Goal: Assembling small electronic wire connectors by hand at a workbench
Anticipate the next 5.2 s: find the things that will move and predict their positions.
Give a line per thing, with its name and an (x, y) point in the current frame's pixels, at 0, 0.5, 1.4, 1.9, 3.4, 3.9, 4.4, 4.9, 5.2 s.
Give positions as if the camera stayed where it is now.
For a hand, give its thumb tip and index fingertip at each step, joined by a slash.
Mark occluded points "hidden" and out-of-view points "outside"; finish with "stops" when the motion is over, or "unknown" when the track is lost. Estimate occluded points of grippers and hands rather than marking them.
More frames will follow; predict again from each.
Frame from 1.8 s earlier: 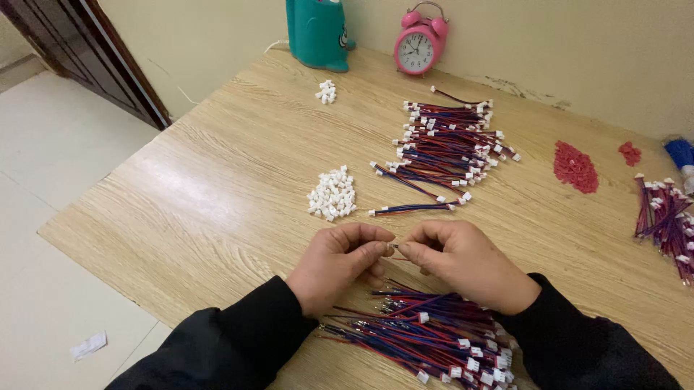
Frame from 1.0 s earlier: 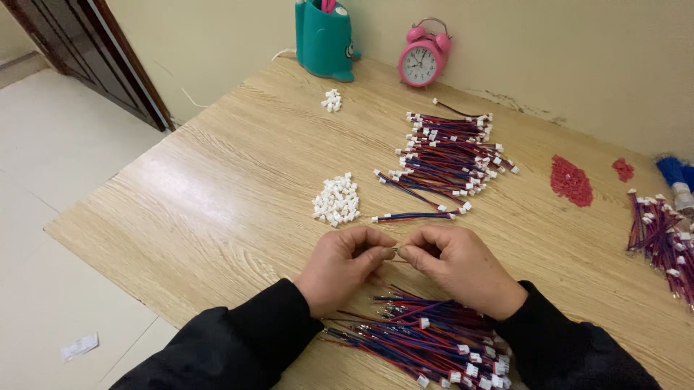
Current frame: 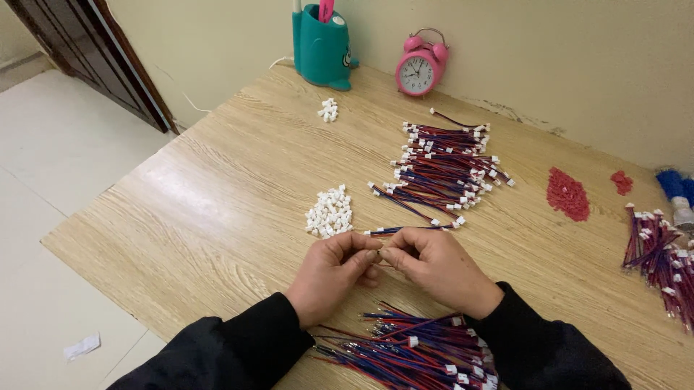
red and blue wire with white plug: (383, 258) (381, 249) (379, 244) (378, 242) (404, 210) (414, 218) stops
red and blue wire with white plug: (415, 324) (415, 324) (415, 324) (415, 324) (415, 324) (428, 309) (427, 266) (412, 256) (408, 253)
small white connector housing: (376, 252) (371, 246) (371, 244) (371, 243) (383, 203) stops
left hand: (377, 253)/(381, 248) (368, 242)/(370, 237) (367, 244)/(371, 239) (367, 244)/(374, 239) (380, 263)/(382, 247) (407, 328)/(402, 313) (420, 291)/(411, 243) (406, 262)/(412, 264) (395, 256)/(392, 267)
right hand: (384, 254)/(392, 263) (387, 260)/(381, 256) (386, 246)/(390, 247) (390, 244)/(387, 245) (409, 235)/(407, 216) (447, 316)/(453, 307) (437, 269)/(445, 258) (424, 251)/(414, 245) (423, 248)/(417, 243)

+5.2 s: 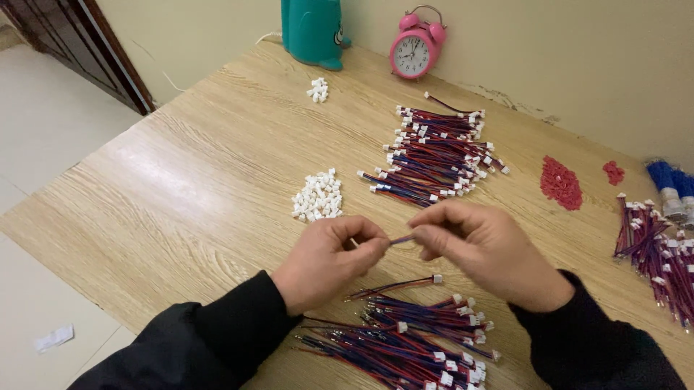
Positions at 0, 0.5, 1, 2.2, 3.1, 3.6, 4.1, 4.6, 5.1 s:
red and blue wire with white plug: (401, 239) (388, 235) (383, 240) (380, 239) (385, 245) stops
left hand: (387, 243)/(384, 255) (361, 239)/(361, 249) (371, 246)/(370, 242) (329, 207)/(328, 194) (344, 214)/(342, 210) (364, 243)/(366, 236) stops
right hand: (417, 235)/(411, 230) (413, 224)/(411, 211) (394, 235)/(391, 243) (392, 236)/(386, 239) (391, 242)/(388, 248) (388, 248)/(389, 253) stops

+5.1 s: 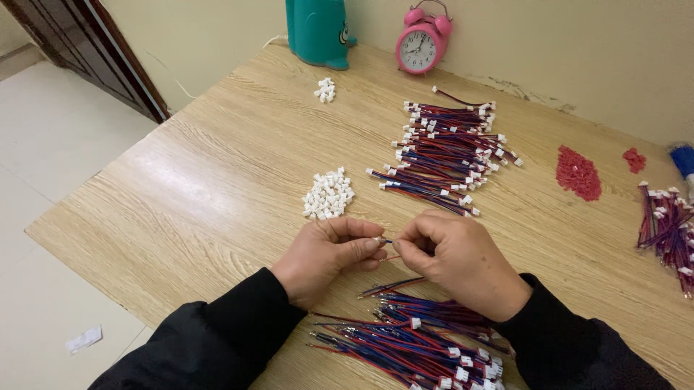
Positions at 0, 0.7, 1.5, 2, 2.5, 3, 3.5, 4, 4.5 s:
red and blue wire with white plug: (395, 247) (393, 248) (391, 244) (388, 239) (392, 236) (391, 237) (412, 227) (411, 207) (411, 207)
red and blue wire with white plug: (401, 282) (401, 282) (401, 282) (401, 282) (401, 282) (401, 282) (401, 282) (404, 269) (412, 257)
small white connector housing: (378, 239) (382, 240) (380, 240) (376, 234) (376, 236) (379, 237) (376, 224) (375, 215) (373, 204)
left hand: (377, 245)/(380, 232) (376, 244)/(381, 233) (377, 242)/(380, 234) (371, 236)/(376, 228) (372, 237)/(377, 229) (374, 239)/(379, 231) (374, 227)/(377, 219) (384, 238)/(395, 214) (404, 257)/(404, 272)
right hand: (400, 244)/(402, 248) (399, 247)/(402, 251) (396, 240)/(391, 245) (388, 252)/(387, 255) (399, 239)/(402, 243) (398, 236)/(400, 245) (410, 230)/(402, 218) (437, 268)/(447, 264) (409, 261)/(416, 252)

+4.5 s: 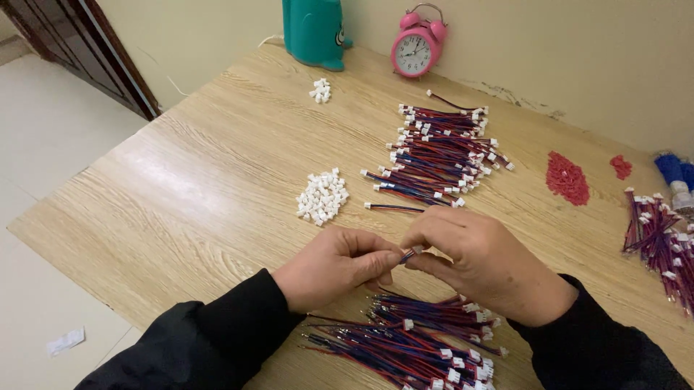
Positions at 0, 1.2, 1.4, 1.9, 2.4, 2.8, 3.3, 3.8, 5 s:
red and blue wire with white plug: (406, 258) (405, 226) (398, 239) (386, 239) (384, 235) (380, 243) (389, 246) stops
left hand: (398, 258)/(397, 273) (363, 235)/(359, 246) (371, 243)/(368, 253) (372, 244)/(373, 244) (372, 239)/(373, 242) (373, 241)/(372, 246) (339, 205)/(341, 203) (343, 204)/(334, 207) (365, 237)/(367, 231)
right hand: (402, 261)/(409, 253) (449, 213)/(448, 215) (416, 231)/(415, 220) (395, 236)/(395, 250) (397, 232)/(392, 243) (387, 244)/(384, 249) (391, 241)/(394, 253) (392, 241)/(392, 254) (393, 244)/(390, 249)

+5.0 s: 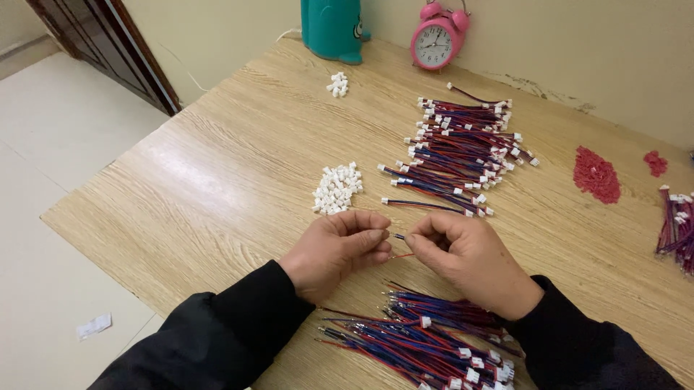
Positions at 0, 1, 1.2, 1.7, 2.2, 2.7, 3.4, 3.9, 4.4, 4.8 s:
small white connector housing: (386, 232) (386, 236) (386, 237) (387, 241) (389, 248) (392, 245) (387, 234) stops
left hand: (382, 232)/(384, 226) (382, 241)/(386, 227) (383, 241)/(387, 227) (385, 245)/(389, 227) (386, 253)/(390, 231) (389, 250)/(391, 242) (384, 237)/(389, 230) stops

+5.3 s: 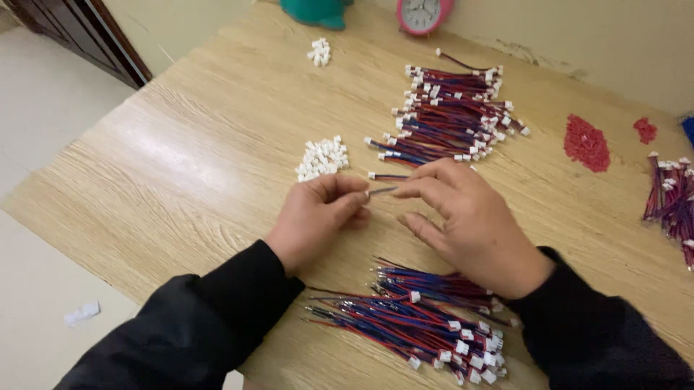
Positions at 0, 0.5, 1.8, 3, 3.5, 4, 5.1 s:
red and blue wire with white plug: hidden hidden (401, 232) (388, 216) (387, 215) (386, 214) (392, 225)
small white connector housing: (367, 194) (356, 183) stops
left hand: (365, 196)/(366, 190) (373, 218)/(379, 208) (395, 235)/(396, 245) (372, 218)/(376, 216) (371, 218)/(371, 221) (374, 216)/(375, 219) (333, 177)/(335, 166)
right hand: (401, 216)/(396, 193) (406, 311)/(419, 295) (402, 245)/(394, 232) (397, 217)/(389, 222) (397, 216)/(389, 218) (395, 218)/(388, 214) (395, 222)/(394, 228)

